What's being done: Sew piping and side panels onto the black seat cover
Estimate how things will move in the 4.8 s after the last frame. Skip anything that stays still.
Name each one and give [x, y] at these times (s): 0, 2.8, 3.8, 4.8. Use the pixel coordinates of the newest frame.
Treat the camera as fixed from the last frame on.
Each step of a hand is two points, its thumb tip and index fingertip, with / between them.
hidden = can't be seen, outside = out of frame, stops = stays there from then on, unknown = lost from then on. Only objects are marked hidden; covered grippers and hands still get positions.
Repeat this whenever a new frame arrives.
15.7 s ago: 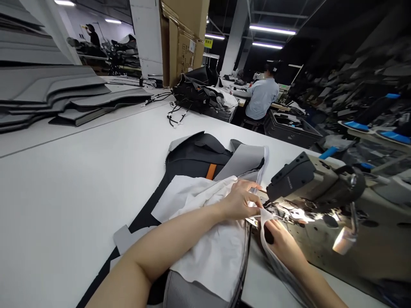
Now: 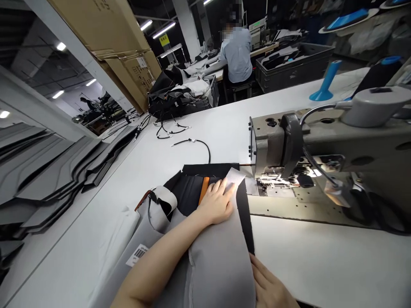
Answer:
black and grey seat cover with orange stripe: [196, 240] [209, 278] [228, 240] [229, 242]
left hand: [229, 198]/[233, 183] [256, 220]/[255, 212] [264, 203]/[270, 190] [265, 205]/[268, 194]

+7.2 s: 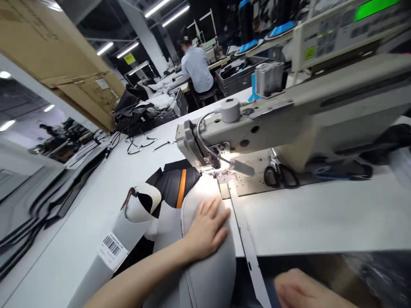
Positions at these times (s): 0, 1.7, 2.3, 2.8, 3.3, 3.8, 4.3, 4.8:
black and grey seat cover with orange stripe: [177, 240] [179, 228] [181, 235] [184, 234] [184, 230] stops
left hand: [225, 229]/[229, 209] [226, 273]/[238, 261] [213, 193]/[214, 180] [214, 193]/[215, 181] [213, 194]/[215, 182] [213, 187]/[216, 181] [207, 197]/[214, 187] [212, 205]/[215, 191]
right hand: [270, 286]/outside [215, 225]/[213, 206] [218, 226]/[215, 206] [221, 237]/[217, 213] [221, 234]/[216, 213] [222, 228]/[219, 209] [229, 235]/[229, 237] [218, 251]/[212, 258]

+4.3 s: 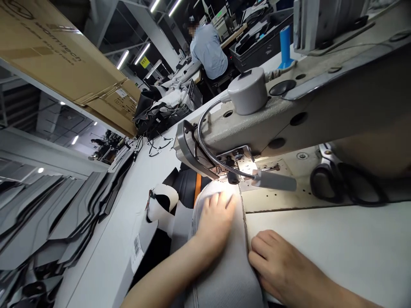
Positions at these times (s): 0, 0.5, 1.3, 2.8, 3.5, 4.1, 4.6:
black and grey seat cover with orange stripe: [199, 248] [199, 250] [196, 243] [200, 236] [199, 232] [195, 230] [194, 213]
left hand: [226, 209]/[235, 195] [234, 220]/[236, 201] [231, 210]/[233, 197] [232, 206]/[237, 183] [219, 235]/[231, 205] [229, 234]/[237, 205] [228, 210]/[236, 191]
right hand: [259, 265]/[260, 272] [245, 288]/[238, 293] [244, 252]/[235, 247] [246, 233]/[232, 223] [242, 233]/[239, 238] [244, 250]/[237, 251] [245, 219]/[239, 224]

